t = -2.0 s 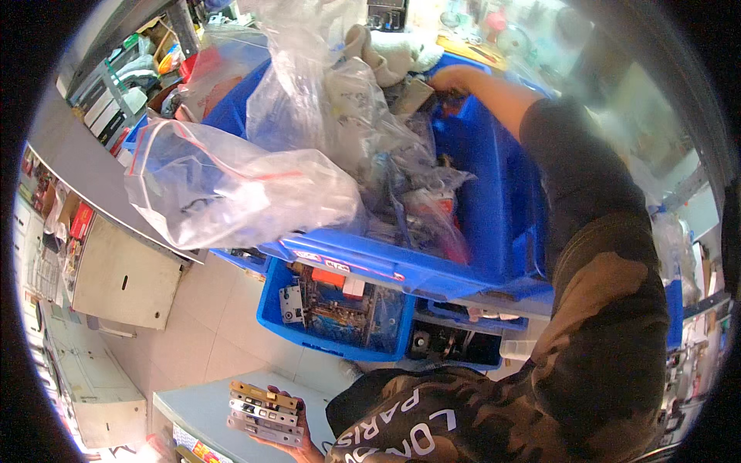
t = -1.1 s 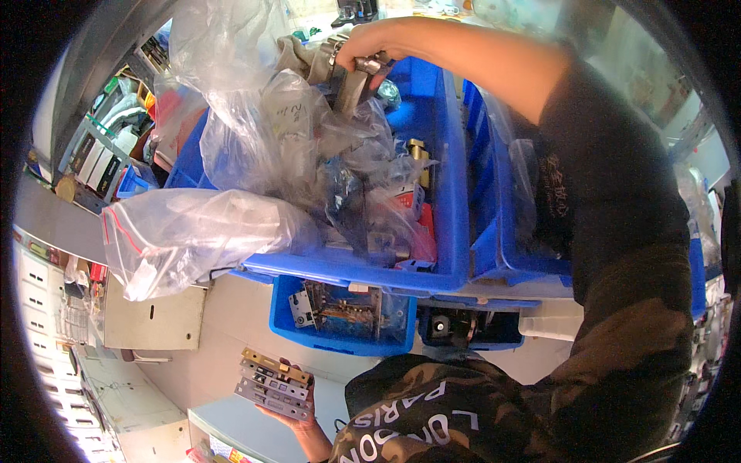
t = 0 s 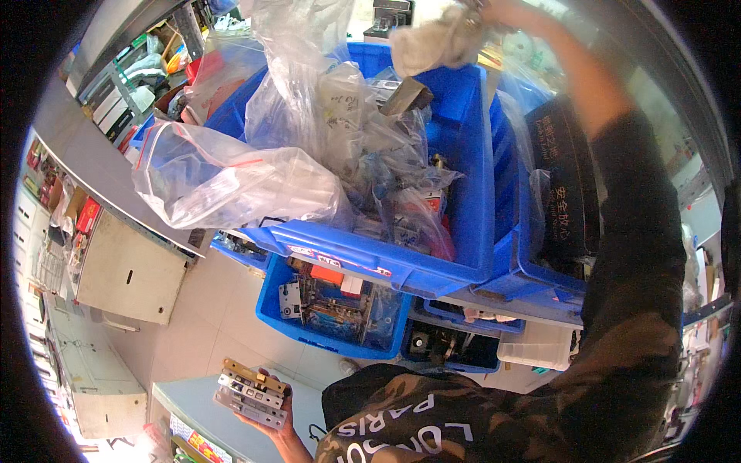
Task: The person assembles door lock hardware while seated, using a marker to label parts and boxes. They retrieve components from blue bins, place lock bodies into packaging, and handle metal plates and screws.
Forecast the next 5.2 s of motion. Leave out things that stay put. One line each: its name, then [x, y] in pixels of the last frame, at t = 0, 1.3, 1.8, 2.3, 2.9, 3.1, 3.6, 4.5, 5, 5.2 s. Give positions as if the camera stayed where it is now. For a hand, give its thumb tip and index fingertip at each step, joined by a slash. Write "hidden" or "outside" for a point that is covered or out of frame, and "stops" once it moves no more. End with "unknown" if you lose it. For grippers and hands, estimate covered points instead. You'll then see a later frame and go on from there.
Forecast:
bunch of lock cylinders with keys: [472, 9] [539, 55] [486, 63] [477, 56] [386, 99] [356, 65] [426, 34] hidden hidden hidden
clear parts bag with small handwriting: [342, 110] [475, 79] [398, 54] [380, 89] [366, 136] [366, 136] hidden hidden hidden hidden
large cloudy plastic bag: [289, 79] [289, 79] [289, 79] [289, 79] [289, 79] [289, 79] [358, 92] [413, 93] [434, 58] [451, 51]
left hand: [232, 408]/[239, 375] [231, 410]/[238, 373] [234, 413]/[238, 374] [235, 413]/[242, 379] [234, 413]/[242, 378] [234, 408]/[247, 371] [232, 411]/[242, 375] [232, 411]/[239, 375] [233, 422]/[236, 385] [234, 424]/[236, 387]
right hand: [486, 23]/[479, 12] [555, 56]/[545, 51] [470, 36]/[466, 39] [456, 38]/[452, 44] [393, 112]/[385, 103] [329, 80]/[331, 78] [406, 17]/[409, 20] outside/[501, 5] outside outside

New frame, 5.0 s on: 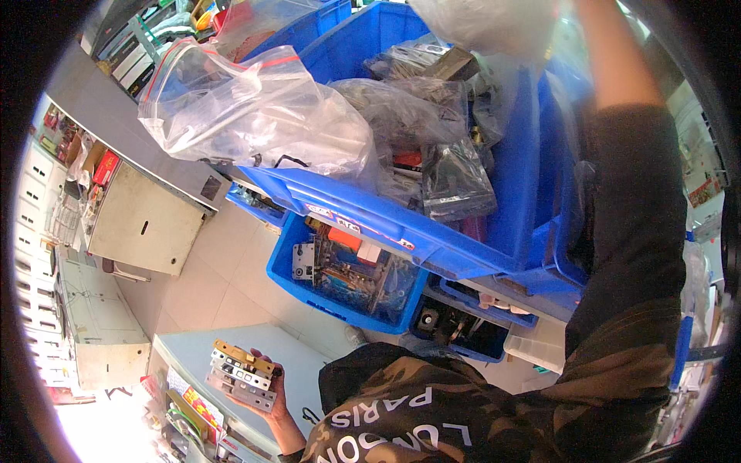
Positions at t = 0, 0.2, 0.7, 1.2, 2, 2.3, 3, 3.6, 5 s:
bunch of lock cylinders with keys: hidden hidden hidden hidden [371, 51] [380, 44] [421, 45] [467, 38] outside
large cloudy plastic bag: [486, 23] [506, 20] [513, 42] [525, 64] hidden hidden hidden hidden hidden
red-striped zip bag marked 433: [261, 116] [261, 116] [261, 116] [261, 116] [261, 116] [291, 106] [311, 104] stops
clear bag of metal parts: [399, 113] [399, 113] [399, 113] [399, 113] [399, 113] [399, 113] [399, 113] [383, 79] [444, 57]
left hand: [226, 391]/[234, 351] [227, 393]/[233, 353] [222, 374]/[236, 335] [228, 383]/[239, 348] [229, 390]/[240, 353] [229, 391]/[240, 356] [233, 386]/[243, 351] [232, 385]/[243, 353] [233, 394]/[239, 361]
right hand: outside outside outside [521, 7]/[519, 2] [378, 54]/[378, 42] [389, 35]/[385, 26] [394, 47]/[387, 44] [413, 24]/[418, 26] outside

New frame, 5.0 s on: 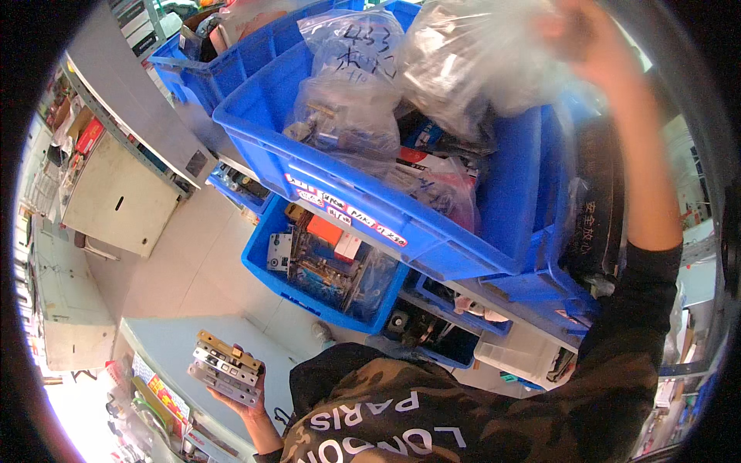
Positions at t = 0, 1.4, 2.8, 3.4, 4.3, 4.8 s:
stack of mortise lock bodies: [227, 368] [219, 370] [222, 357] [224, 358] [231, 347] [227, 339]
bunch of lock cylinders with keys: [564, 32] hidden hidden hidden [343, 72] [344, 81]
red-striped zip bag marked 433: [347, 93] [387, 21] [353, 18] stops
clear bag of metal parts: [461, 67] [468, 104] stops
clear parts bag with bold black characters: hidden [317, 124] [317, 124] [317, 124] [327, 118] [372, 85]
left hand: [207, 385]/[213, 350] [201, 384]/[210, 352] [201, 371]/[214, 339] [204, 374]/[215, 342] [206, 364]/[223, 330] [204, 353]/[220, 323]
right hand: outside/[573, 12] outside outside outside [347, 94]/[346, 87] [402, 46]/[401, 47]

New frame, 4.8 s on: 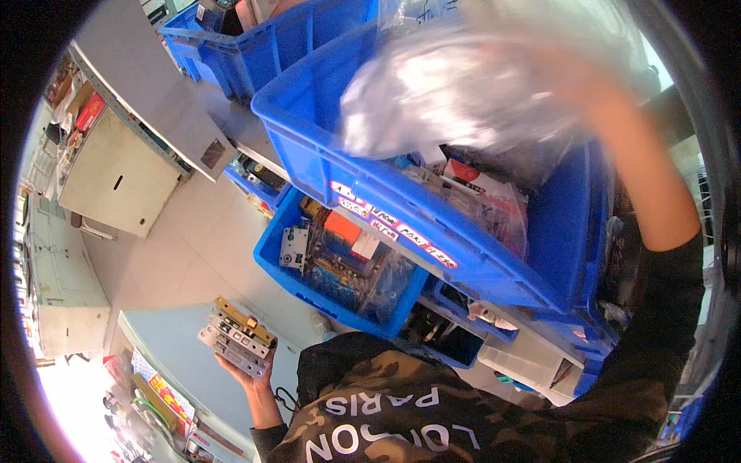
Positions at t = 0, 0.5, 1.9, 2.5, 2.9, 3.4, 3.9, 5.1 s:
stack of mortise lock bodies: [237, 337] [234, 344] [235, 354] [223, 320] [210, 313] [218, 323] [219, 317] hidden
bunch of lock cylinders with keys: [402, 82] [409, 96] hidden [555, 140] [566, 159] [384, 54] hidden hidden
clear parts bag with bold black characters: [434, 93] [380, 76] [350, 81] [350, 81] [350, 81] [383, 92] [483, 65] [389, 86]
left hand: [214, 352]/[230, 320] [212, 360]/[227, 327] [212, 368]/[226, 334] [194, 318]/[223, 296] [183, 307]/[214, 287] [189, 322]/[216, 295] [192, 316]/[218, 287] unknown
right hand: [475, 60]/[469, 59] [407, 131]/[403, 112] outside [547, 145]/[549, 98] [553, 158]/[562, 115] [396, 62]/[396, 57] [534, 14]/[542, 27] [423, 101]/[424, 93]

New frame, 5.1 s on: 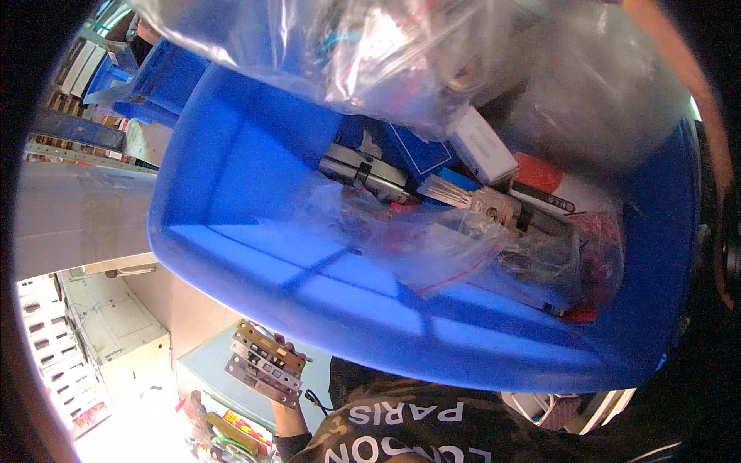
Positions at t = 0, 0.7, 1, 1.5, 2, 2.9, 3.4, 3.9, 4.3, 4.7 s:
stack of mortise lock bodies: hidden hidden hidden [271, 359] [285, 359] [185, 277] [161, 263] [147, 262] [138, 228] [145, 162]
bunch of lock cylinders with keys: hidden [316, 102] [308, 184] [305, 168] [390, 168] [675, 221] [231, 308] [155, 214] [147, 157] [175, 90]
clear parts bag with bold black characters: [359, 52] [172, 137] [231, 149] [231, 149] [231, 149] [231, 149] hidden hidden hidden hidden
silver lock cylinder: [365, 174] [365, 174] hidden hidden hidden [667, 220] [223, 315] [145, 214] [138, 155] [166, 87]
right hand: [430, 63]/[428, 47] [364, 148]/[367, 133] [353, 178]/[345, 160] [348, 178]/[331, 159] [392, 129]/[378, 105] [714, 195]/[639, 94] [220, 308]/[228, 264] [150, 190]/[147, 196] [149, 131]/[145, 137] [192, 59]/[173, 75]

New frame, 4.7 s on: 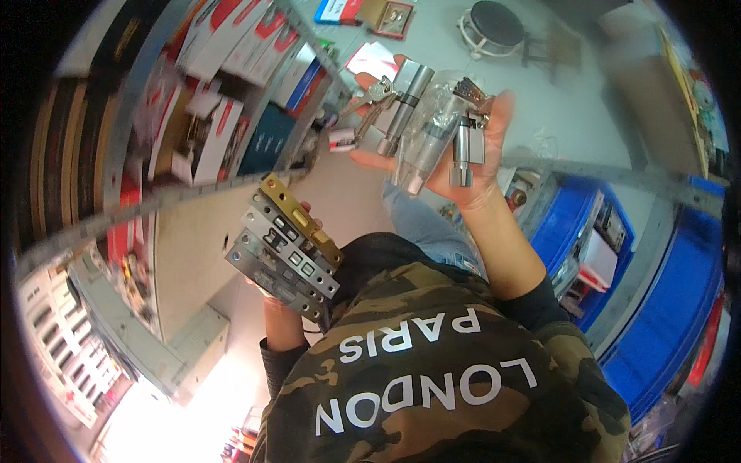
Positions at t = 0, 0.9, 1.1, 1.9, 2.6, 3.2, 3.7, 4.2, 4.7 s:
stack of mortise lock bodies: [286, 248] outside outside outside outside [372, 32] [379, 8] [398, 29] [395, 32]
bunch of lock cylinders with keys: [426, 125] [545, 28] outside outside outside [397, 15] [428, 15] [429, 32] hidden
silver lock cylinder: [404, 106] hidden hidden outside hidden hidden hidden hidden hidden
left hand: [247, 264]/[285, 199] outside outside outside outside [362, 35]/[360, 36] [373, 12]/[370, 9] [392, 26]/[389, 35] [389, 35]/[386, 37]
right hand: [526, 93]/[398, 64] [548, 18]/[537, 20] outside outside outside [393, 19]/[393, 19] [419, 18]/[419, 18] [431, 33]/[428, 28] [386, 44]/[383, 47]

